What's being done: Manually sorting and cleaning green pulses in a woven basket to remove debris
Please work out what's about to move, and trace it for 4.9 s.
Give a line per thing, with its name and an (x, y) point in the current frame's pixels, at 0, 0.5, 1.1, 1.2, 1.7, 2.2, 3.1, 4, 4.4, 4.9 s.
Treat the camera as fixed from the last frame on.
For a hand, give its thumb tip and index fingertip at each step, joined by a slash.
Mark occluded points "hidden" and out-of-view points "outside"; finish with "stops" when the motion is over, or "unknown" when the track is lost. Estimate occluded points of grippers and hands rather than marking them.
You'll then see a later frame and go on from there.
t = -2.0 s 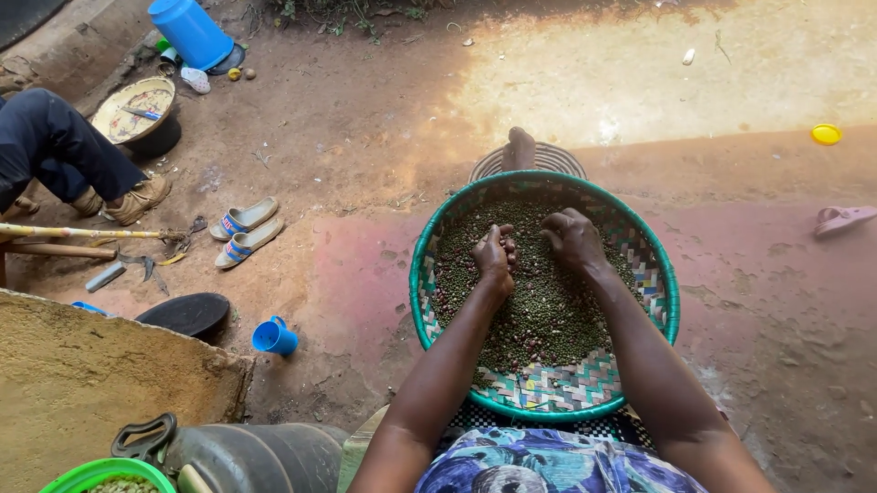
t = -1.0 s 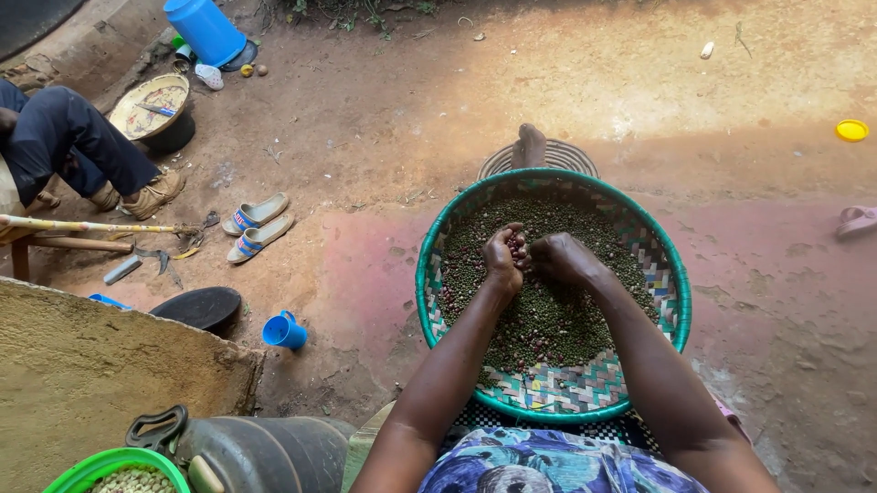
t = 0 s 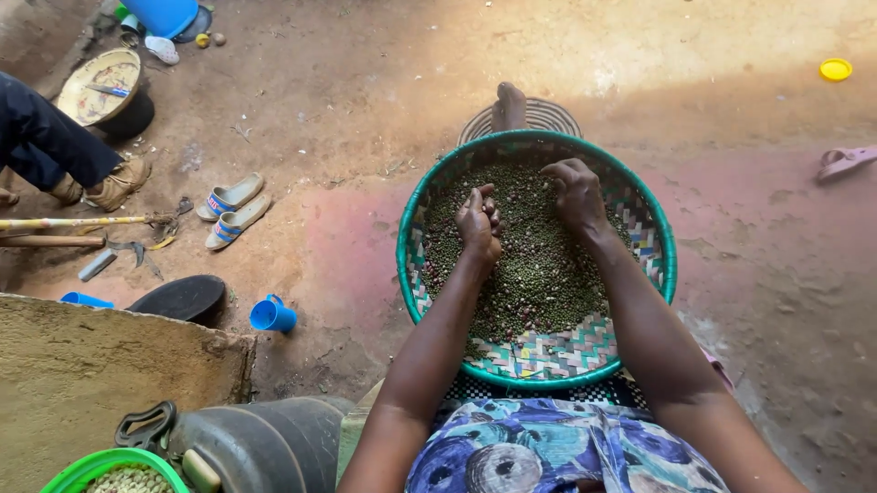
right hand: (556, 176)/(542, 169) (534, 203)/(533, 199) (510, 204)/(509, 190) (508, 205)/(508, 195) (523, 194)/(518, 184) (517, 193)/(519, 188) (517, 197)/(510, 191) (527, 190)/(515, 187) (548, 173)/(538, 166) (528, 185)/(520, 175)

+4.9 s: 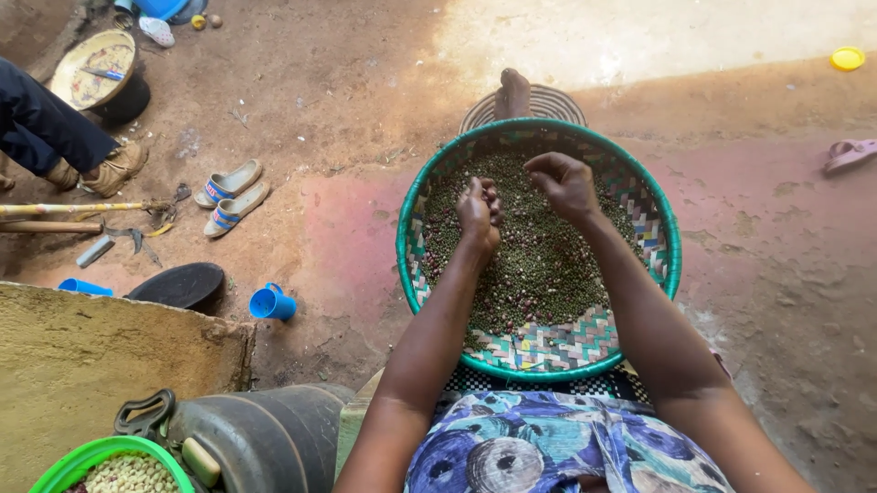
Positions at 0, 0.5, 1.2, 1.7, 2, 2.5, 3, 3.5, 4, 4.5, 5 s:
handful of red beans: (491, 203) (483, 197) (486, 199) (487, 201) (487, 202) (487, 201) (489, 201) (504, 215) (493, 203) (477, 195) (485, 199)
left hand: (472, 177)/(489, 181) (463, 172)/(483, 181) (476, 182)/(485, 176) (475, 183)/(485, 177) (476, 183)/(486, 176) (476, 183)/(486, 177) (477, 182)/(487, 176) (494, 190)/(507, 199) (474, 174)/(489, 188) (448, 168)/(470, 181) (460, 171)/(478, 184)
right hand: (531, 174)/(524, 163) (514, 220)/(510, 212) (511, 244)/(510, 234) (528, 220)/(521, 218) (519, 243)/(514, 234) (528, 229)/(523, 226) (531, 205)/(529, 202) (502, 192)/(490, 194) (520, 283)/(539, 253) (498, 236)/(491, 225) (528, 258)/(518, 247)

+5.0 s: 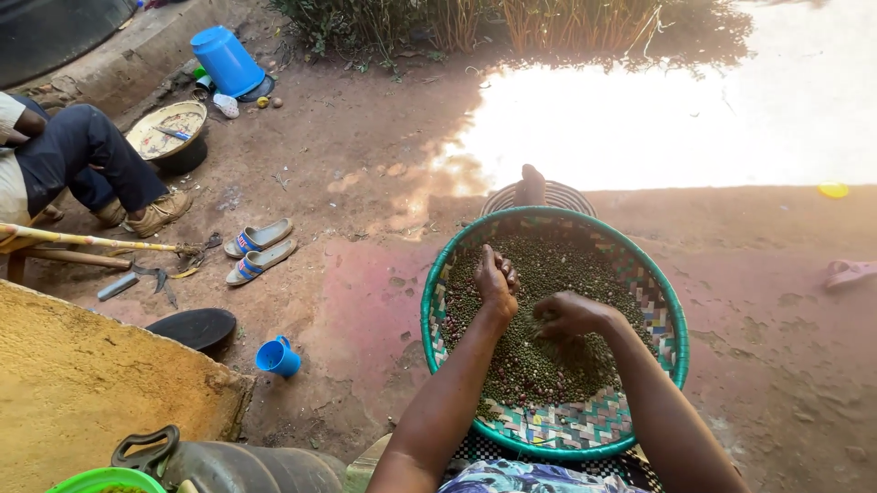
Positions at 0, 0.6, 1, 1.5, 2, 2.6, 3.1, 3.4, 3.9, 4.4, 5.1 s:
handful of red beans: (506, 273) (511, 275) (522, 272) (538, 275) (555, 278) (538, 283) (532, 292) (507, 283) (453, 266) outside outside
left hand: (485, 246)/(501, 259) (500, 250)/(514, 251) (511, 252)/(522, 251) (576, 273)/(556, 238) (518, 263)/(528, 244) (527, 258)/(548, 246) (519, 267)/(541, 265) (525, 282)/(519, 263) (427, 235)/(440, 257) outside outside
right hand: (542, 332)/(533, 321) (528, 318)/(515, 308) (535, 260)/(528, 252) (559, 260)/(556, 246) (571, 253)/(569, 234) (549, 255)/(541, 233) (544, 260)/(523, 246) (540, 263)/(521, 255) (525, 284)/(522, 259) (521, 296)/(515, 268) (526, 291)/(525, 288)

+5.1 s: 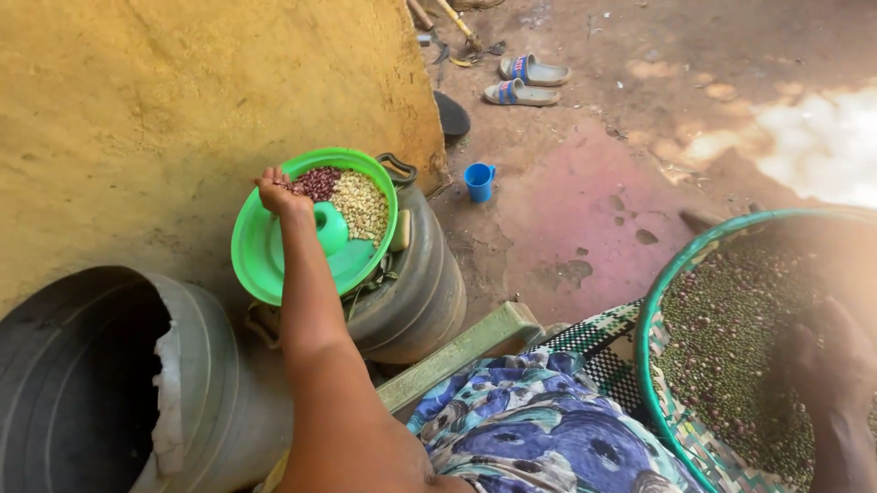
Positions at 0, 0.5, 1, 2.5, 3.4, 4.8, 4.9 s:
left hand: (262, 176)/(262, 179) (271, 163)/(265, 151) (587, 166)/(589, 152) (731, 305)/(736, 307) (807, 311)/(809, 306) (838, 316)/(831, 313) (853, 304)/(845, 302)
right hand: (803, 333)/(802, 329) (796, 333)/(814, 304) (676, 333)/(681, 286) (803, 299)/(804, 293) (868, 334)/outside (825, 346)/(836, 340) (835, 343)/(841, 344)

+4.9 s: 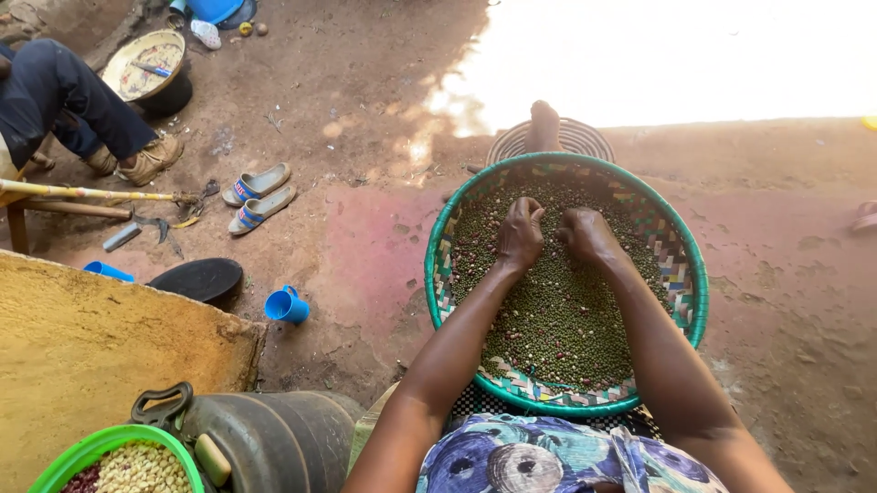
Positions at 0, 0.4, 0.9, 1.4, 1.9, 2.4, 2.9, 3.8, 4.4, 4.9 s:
left hand: (539, 207)/(537, 208) (528, 209)/(534, 205) (514, 197)/(538, 213) (507, 204)/(515, 193) (510, 196)/(516, 194) (543, 226)/(542, 219) (545, 232)/(541, 233) (529, 217)/(533, 210) (553, 248)/(549, 245) (551, 242)/(546, 245)
right hand: (557, 232)/(561, 229) (561, 195)/(565, 214) (541, 196)/(527, 187) (542, 251)/(533, 246) (583, 195)/(575, 188) (563, 204)/(565, 203) (559, 202)/(570, 202) (576, 207)/(570, 198) (562, 218)/(561, 216) (553, 225)/(552, 221)

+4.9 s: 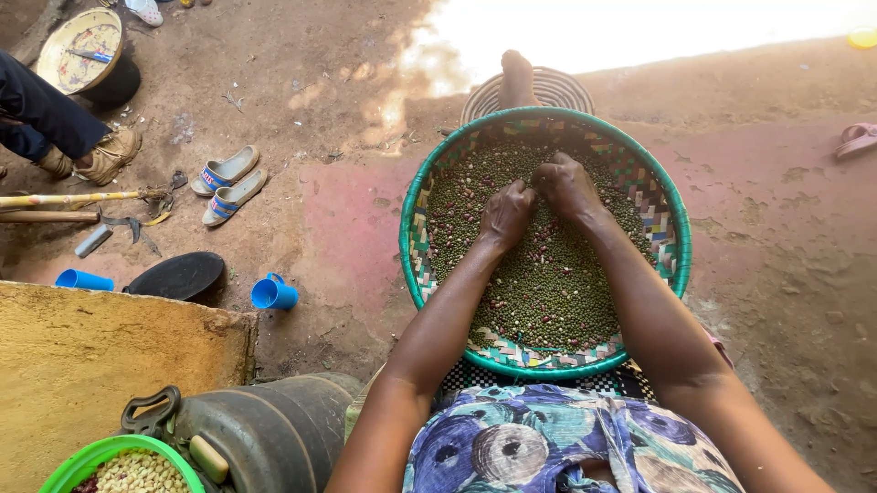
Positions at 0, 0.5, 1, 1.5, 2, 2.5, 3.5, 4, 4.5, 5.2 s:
left hand: (533, 204)/(528, 207) (519, 186)/(517, 184) (504, 169)/(501, 168) (524, 200)/(529, 192) (530, 207)/(527, 209) (512, 176)/(529, 191) (481, 167)/(499, 170) (453, 163)/(469, 158) (509, 185)/(510, 183) (510, 209)/(511, 212)
right hand: (534, 186)/(532, 182) (552, 184)/(544, 178) (539, 206)/(542, 200) (532, 215)/(531, 207) (531, 211)/(529, 205) (551, 166)/(539, 158) (509, 227)/(529, 229) (519, 217)/(516, 207) (531, 213)/(527, 206) (531, 218)/(524, 211)

